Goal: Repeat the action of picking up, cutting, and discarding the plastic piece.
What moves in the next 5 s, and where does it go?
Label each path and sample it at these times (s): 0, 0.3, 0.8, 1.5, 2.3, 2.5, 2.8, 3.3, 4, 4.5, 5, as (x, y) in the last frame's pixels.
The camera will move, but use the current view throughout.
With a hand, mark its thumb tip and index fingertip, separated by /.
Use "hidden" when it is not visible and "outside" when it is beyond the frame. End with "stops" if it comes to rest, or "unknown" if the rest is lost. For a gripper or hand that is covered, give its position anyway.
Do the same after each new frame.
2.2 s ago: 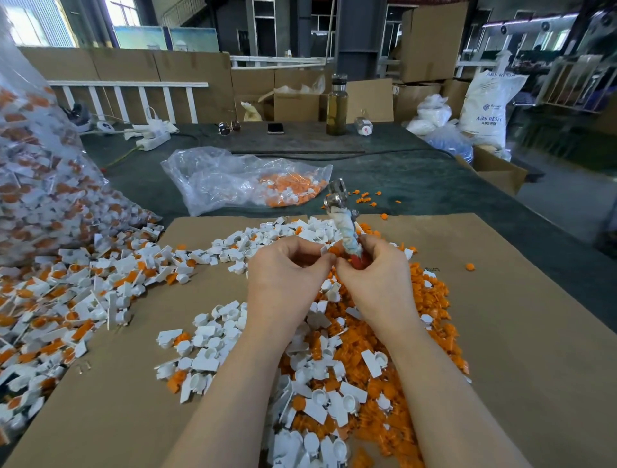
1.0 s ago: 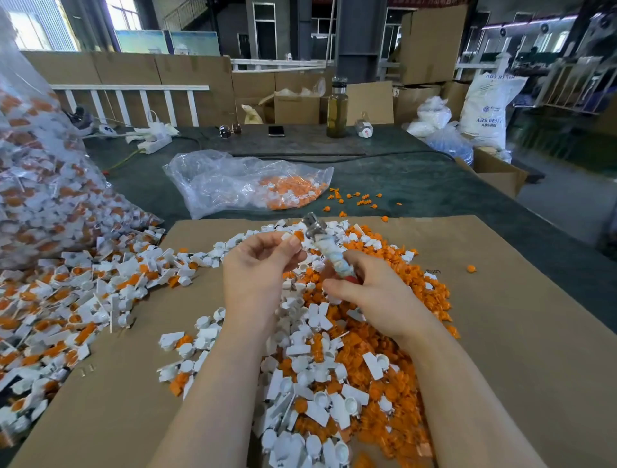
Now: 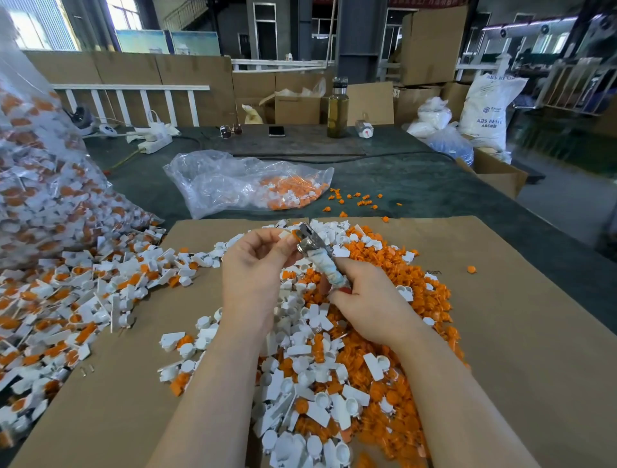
metal pliers with taped handle: (322, 257) (328, 250) (340, 251) (316, 288) (321, 274) (326, 259) (342, 232) (338, 233) (351, 227) (362, 224) (359, 225)
small white and orange plastic piece: (292, 235) (221, 237) hidden hidden hidden hidden hidden hidden hidden hidden hidden
small white and orange plastic piece: hidden hidden hidden hidden hidden hidden (314, 267) (314, 259) (318, 251) (320, 249) (323, 247)
left hand: (292, 238)/(291, 237) (223, 242)/(227, 241) (136, 273)/(141, 264) (276, 289)/(268, 273) (261, 285)/(264, 270) (273, 275)/(282, 267) (309, 265)/(319, 258) (324, 265)/(326, 256) (321, 253)/(324, 245) (324, 257)/(319, 253) (330, 253)/(328, 252)
right hand: (327, 287)/(319, 287) (332, 281)/(327, 273) (338, 272)/(350, 282) (322, 304)/(335, 304) (328, 291)/(339, 287) (325, 279)/(339, 278) (329, 262)/(337, 256) (329, 262)/(331, 258) (332, 250)/(338, 252) (340, 243)/(345, 246) (337, 244)/(346, 246)

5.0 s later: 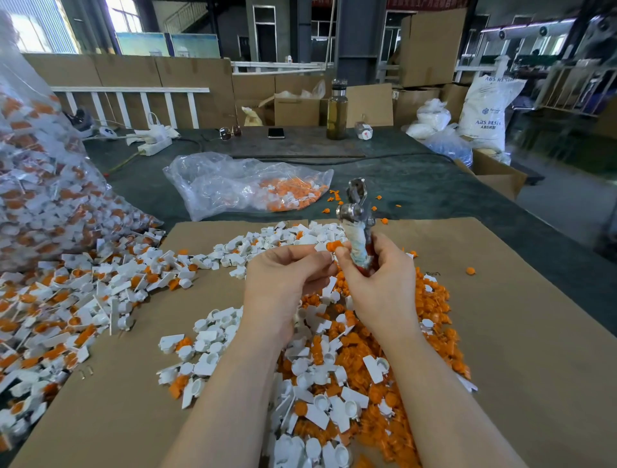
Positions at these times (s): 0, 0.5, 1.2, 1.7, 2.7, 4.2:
metal pliers with taped handle: (358, 227) (355, 227) (350, 230) (338, 232) (337, 243) (325, 260)
small white and orange plastic piece: (322, 249) (326, 247) (329, 251) (321, 250) (306, 244) (292, 237)
left hand: (329, 255)/(326, 254) (329, 254)/(328, 253) (332, 257)/(329, 255) (326, 248)/(319, 254) (308, 246)/(300, 248) (294, 240)/(291, 240)
right hand: (336, 246)/(345, 248) (337, 247)/(347, 252) (335, 253)/(345, 258) (330, 260)/(335, 255) (327, 270)/(330, 269) (324, 293)/(319, 289)

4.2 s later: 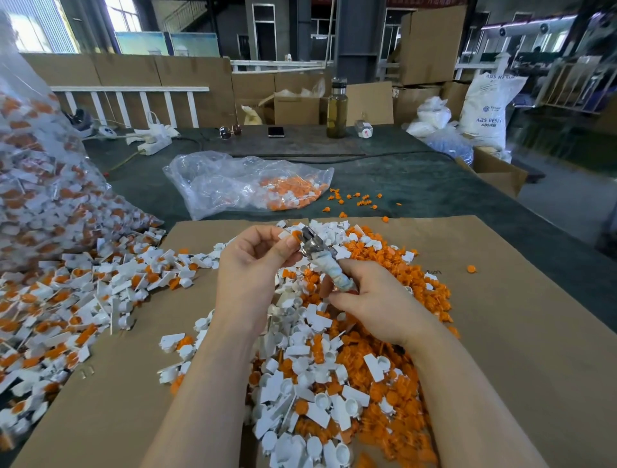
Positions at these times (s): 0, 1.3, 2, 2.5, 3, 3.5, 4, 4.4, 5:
metal pliers with taped handle: (326, 259) (347, 246) (324, 285) (340, 251) (347, 233) (354, 227) (349, 226) stops
small white and orange plastic piece: (292, 235) (164, 255) hidden hidden hidden hidden hidden hidden hidden
small white and orange plastic piece: hidden hidden hidden (303, 285) (298, 258) (315, 252) (326, 257) (325, 253) (322, 252)
left hand: (294, 239)/(292, 238) (164, 258)/(173, 251) (240, 239)/(233, 236) (304, 284)/(303, 274) (308, 262)/(307, 257) (320, 257)/(314, 252) (326, 260)/(331, 254) (322, 252)/(323, 250) (324, 250)/(317, 252)
right hand: (325, 291)/(320, 288) (344, 270)/(350, 272) (331, 300)/(336, 289) (327, 272)/(342, 269) (330, 267)/(329, 259) (334, 255)/(343, 237) (334, 257)/(345, 236) (331, 257)/(343, 235) (329, 254)/(340, 235)

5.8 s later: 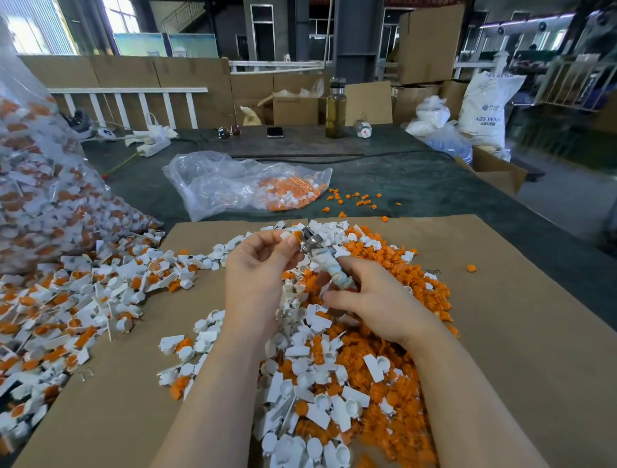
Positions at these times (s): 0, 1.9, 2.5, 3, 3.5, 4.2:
metal pliers with taped handle: (326, 259) (343, 254) (338, 253) (336, 242) (349, 237) (346, 235)
left hand: (293, 239)/(294, 238) (182, 233)/(187, 231) (284, 280)/(279, 276) (325, 276)/(318, 266) (313, 290)/(302, 287) (304, 254)/(306, 251)
right hand: (321, 293)/(319, 282) (344, 275)/(353, 280) (335, 274)/(345, 282) (325, 264)/(328, 261) (335, 256)/(342, 262) (331, 253)/(338, 259)

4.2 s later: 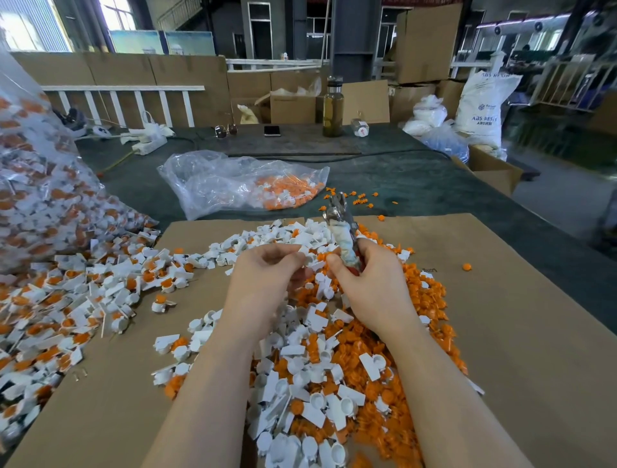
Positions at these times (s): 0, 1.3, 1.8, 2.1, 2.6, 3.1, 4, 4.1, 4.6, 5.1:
metal pliers with taped handle: (342, 234) (343, 229) (337, 232) (343, 233) (338, 237) (338, 231) (334, 233) (333, 234) (324, 255) (322, 257)
small white and orange plastic piece: (307, 253) (325, 250) (321, 250) (309, 245) (305, 244) (318, 252) (320, 256) (318, 254) (293, 237) (291, 236)
left hand: (300, 253)/(302, 250) (323, 253)/(322, 252) (322, 246)/(316, 250) (307, 243)/(306, 245) (303, 242)/(302, 244) (316, 249)/(314, 251) (315, 253)/(312, 253) (313, 252)/(311, 253) (292, 239)/(294, 241) (290, 239)/(296, 240)
right hand: (327, 252)/(334, 257) (326, 251)/(336, 250) (327, 258)/(332, 256) (332, 257)/(332, 250) (325, 261)/(327, 257) (323, 254)/(329, 247) (321, 260)/(330, 251) (319, 259)/(328, 253) (318, 287)/(318, 277) (326, 289)/(319, 285)

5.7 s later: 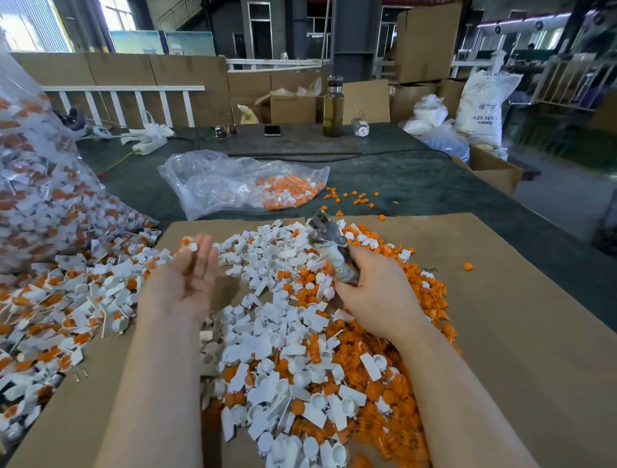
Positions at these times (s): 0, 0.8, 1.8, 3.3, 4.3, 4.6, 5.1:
metal pliers with taped handle: (334, 249) (347, 244) (337, 244) (345, 234) stops
left hand: (191, 249)/(201, 245) (178, 239)/(171, 228) (317, 265)/(323, 264) (287, 251)/(290, 257) (303, 246)/(307, 263) (311, 254)/(316, 267) (319, 252)/(322, 268)
right hand: (333, 273)/(337, 274) (346, 268)/(355, 274) (325, 267)/(334, 262) (331, 258)/(341, 256) stops

